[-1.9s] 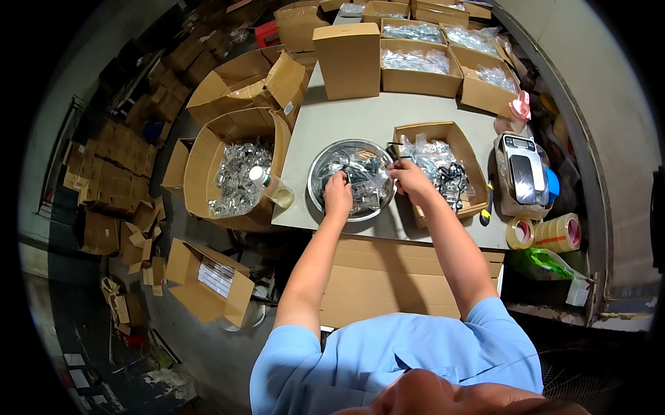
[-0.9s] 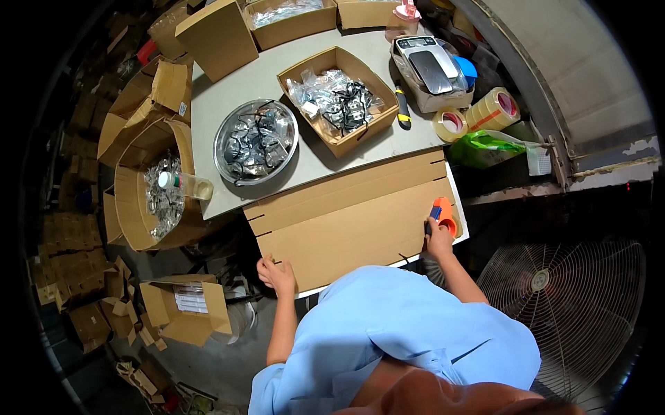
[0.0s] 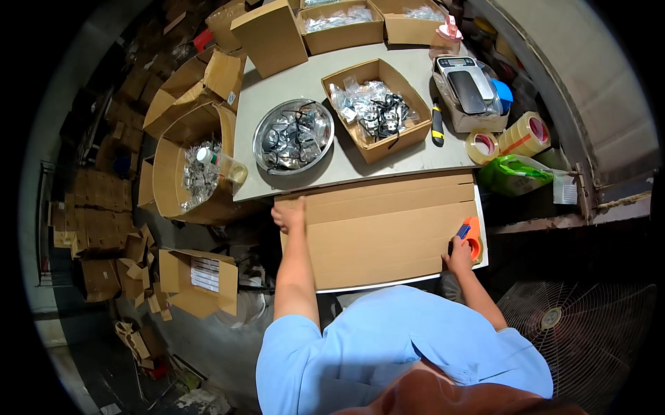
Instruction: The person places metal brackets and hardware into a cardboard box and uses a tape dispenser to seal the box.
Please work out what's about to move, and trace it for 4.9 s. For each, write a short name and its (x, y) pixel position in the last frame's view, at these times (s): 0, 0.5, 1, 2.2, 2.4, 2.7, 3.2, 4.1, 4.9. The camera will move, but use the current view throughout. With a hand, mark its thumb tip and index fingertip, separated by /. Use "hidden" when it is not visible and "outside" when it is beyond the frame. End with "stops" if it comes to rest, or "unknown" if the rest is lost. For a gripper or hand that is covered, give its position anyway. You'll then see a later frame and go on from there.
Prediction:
flat cardboard box blank: (376, 230) (373, 237) (389, 238) (347, 221) (340, 224) (335, 230) stops
orange and blue tape dispenser: (470, 239) (470, 241) (472, 244) (460, 224) stops
white metal drawer slide: hidden hidden hidden hidden hidden hidden (218, 289) (274, 234) (350, 235)
left hand: (301, 204)/(279, 203) (323, 222)/(307, 203) (372, 226)/(373, 222) (360, 267)/(357, 235) (285, 255)/(274, 246) (222, 288)/(218, 290) (231, 289)/(235, 295) (289, 282)/(281, 271) (271, 253)/(265, 256)
right hand: (442, 255)/(453, 239) (443, 266)/(456, 246) (442, 265)/(456, 246) (385, 255)/(379, 229) (383, 256)/(376, 229) (392, 248)/(388, 224) (399, 241)/(399, 225) (278, 255)/(282, 240) (358, 242)/(355, 224)

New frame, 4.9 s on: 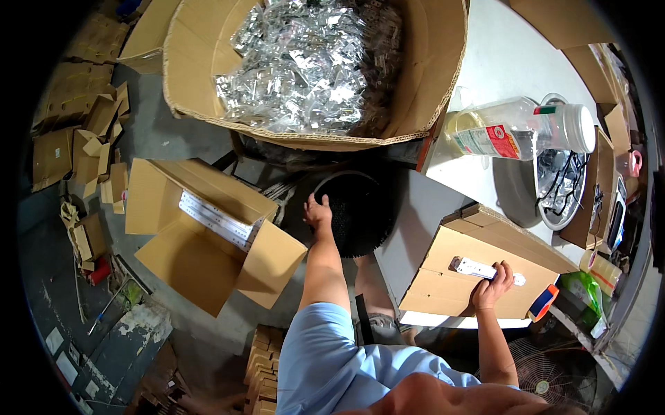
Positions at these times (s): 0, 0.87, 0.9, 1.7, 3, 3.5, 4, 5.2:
bunch of black rods: hidden hidden hidden (397, 282) (408, 296) (415, 305) (499, 359) (476, 231)
left hand: (325, 197)/(311, 194) (318, 232)/(319, 230) (322, 237)/(323, 236) (317, 207)/(307, 200) (316, 214)/(307, 210) (310, 237)/(307, 234) outside unknown
right hand: (486, 281)/(496, 264) (483, 274)/(499, 258) (474, 277)/(487, 259) (377, 287)/(375, 278) (395, 299)/(388, 296) (407, 320)/(399, 315) outside (506, 263)/(524, 251)

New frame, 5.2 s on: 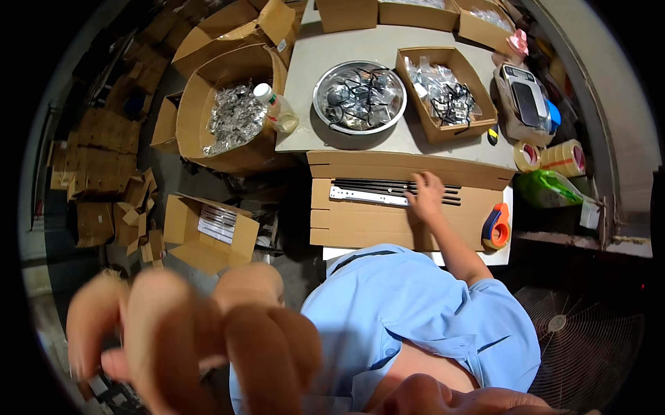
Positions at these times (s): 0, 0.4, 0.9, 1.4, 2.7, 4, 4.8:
white metal drawer slide: (374, 196) (380, 197) (379, 196) (378, 199) (386, 199) (386, 185) (386, 184)
bunch of black rods: (395, 189) (388, 185) (396, 188) (396, 189) (418, 191) stops
left hand: (201, 359)/(222, 314) (346, 196)/(330, 174) (341, 200)/(332, 183) (342, 203)/(336, 188) (345, 202)/(339, 188) (351, 189)/(341, 169) (443, 118)/(436, 112)
right hand: (411, 194)/(419, 176) (437, 193)/(454, 179) (419, 208)/(423, 199) (391, 190)/(394, 185) (445, 257)/(452, 259) (464, 155)/(473, 145) (475, 105)/(475, 109)

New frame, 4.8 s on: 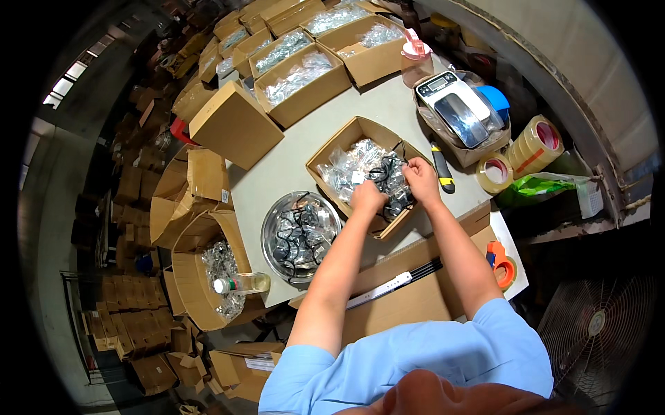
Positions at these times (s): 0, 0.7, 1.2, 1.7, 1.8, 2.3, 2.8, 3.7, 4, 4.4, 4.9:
bunch of black wire hooks: (391, 178) (374, 182) (374, 262) (388, 319) (393, 323) (407, 313) (403, 302) (378, 295) (381, 298) (383, 299) (387, 312)
clear bag of black round parts: hidden hidden hidden hidden hidden hidden hidden hidden (384, 180) (406, 184) (422, 283)
left hand: (384, 199)/(374, 197) (365, 187)/(366, 176) (373, 268)/(369, 265) (373, 312)/(383, 311) (383, 315)/(393, 312) (392, 311)/(401, 307) (386, 293)/(397, 303) (375, 281)/(383, 293) (377, 284)/(383, 296) (385, 285)/(391, 295) (390, 298)/(394, 306)
right hand: (403, 168)/(406, 171) (396, 172)/(394, 179) (394, 215)/(386, 227) (412, 296)/(402, 302) (405, 309)/(392, 314) (416, 308)/(413, 308) (411, 304)/(411, 302) (390, 168)/(391, 160) (379, 171)/(390, 168) (420, 180)/(428, 176) (424, 257)/(429, 258)

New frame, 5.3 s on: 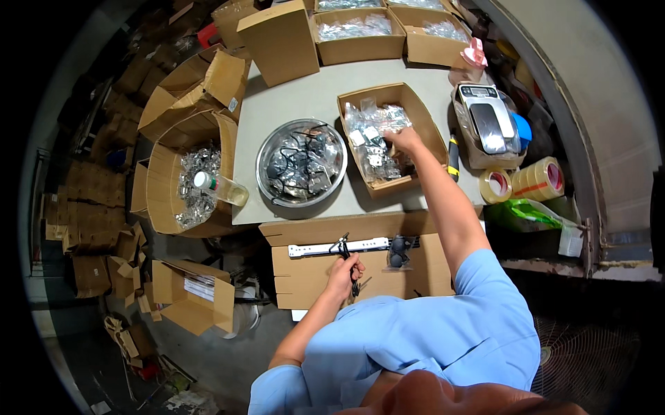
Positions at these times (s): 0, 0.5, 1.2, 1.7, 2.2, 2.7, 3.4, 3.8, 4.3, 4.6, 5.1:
orange and blue tape dispenser: (465, 269) (465, 269) (465, 269) (465, 269) (465, 269) (465, 269) (465, 269) (470, 259) (461, 169) stops
bunch of black wire hooks: (349, 266) (346, 259) (350, 271) (401, 253) (395, 269) (396, 273) (353, 274) (355, 265) (345, 259) (339, 257) (348, 257)
clear bag of black round parts: (398, 148) (443, 185) (425, 249) (420, 272) (418, 265) (417, 259) (418, 244) stops
clear bag of dark hardware: (382, 168) (382, 168) (382, 168) (382, 168) (382, 168) (382, 168) (382, 168) (382, 168) (382, 168) (388, 165) (423, 199)
left hand: (355, 254)/(357, 263) (351, 249)/(352, 257) (355, 261)/(356, 266) (411, 255)/(407, 249) (398, 259)/(400, 259) (398, 246)/(401, 249) (354, 255)/(354, 258) (358, 250)/(358, 255) (352, 248)/(353, 253) (345, 247)/(347, 253) (367, 249)/(366, 244)
right hand: (389, 134)/(394, 137) (459, 170)/(455, 173) (432, 256)/(432, 237) (433, 280)/(422, 260) (420, 257)/(433, 248) (423, 257)/(434, 240) (425, 248)/(440, 244) (459, 271)/(458, 264) (457, 186)/(453, 181) (409, 168)/(413, 156) (431, 208)/(440, 177)

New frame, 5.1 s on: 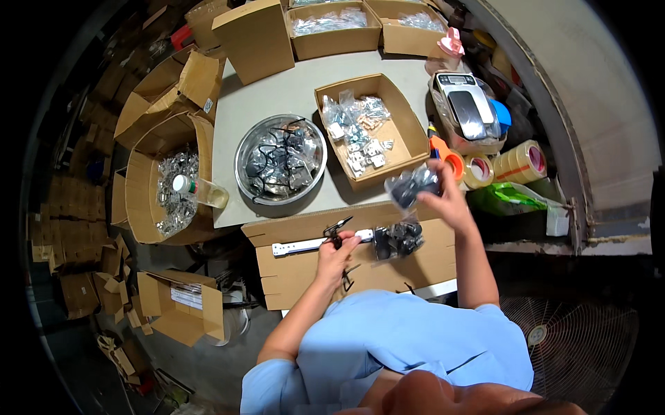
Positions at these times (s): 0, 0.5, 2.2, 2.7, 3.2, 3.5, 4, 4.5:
bunch of black wire hooks: (339, 249) (379, 276) (408, 236) (398, 246) stops
clear bag of black round parts: (407, 238) hidden (427, 231) (416, 239) stops
clear bag of dark hardware: (412, 187) (404, 271) (425, 233) (420, 244) stops
small bag of metal brackets: (366, 158) (366, 158) (366, 158) (366, 158) (358, 151) (362, 153) (351, 261) (368, 267)
left hand: (356, 240)/(354, 236) (395, 271)/(389, 262) (421, 246)/(425, 226) (343, 299)/(358, 272) (332, 262)/(329, 239) (338, 285)/(335, 263) (341, 276)/(339, 244) (352, 282)/(363, 262)
right hand: (419, 196)/(427, 165) (413, 271)/(408, 236) (440, 227)/(449, 221) (374, 153)/(380, 132) (368, 154)/(376, 142) (373, 160)/(377, 152) (363, 262)/(359, 253) (395, 151)/(384, 155)

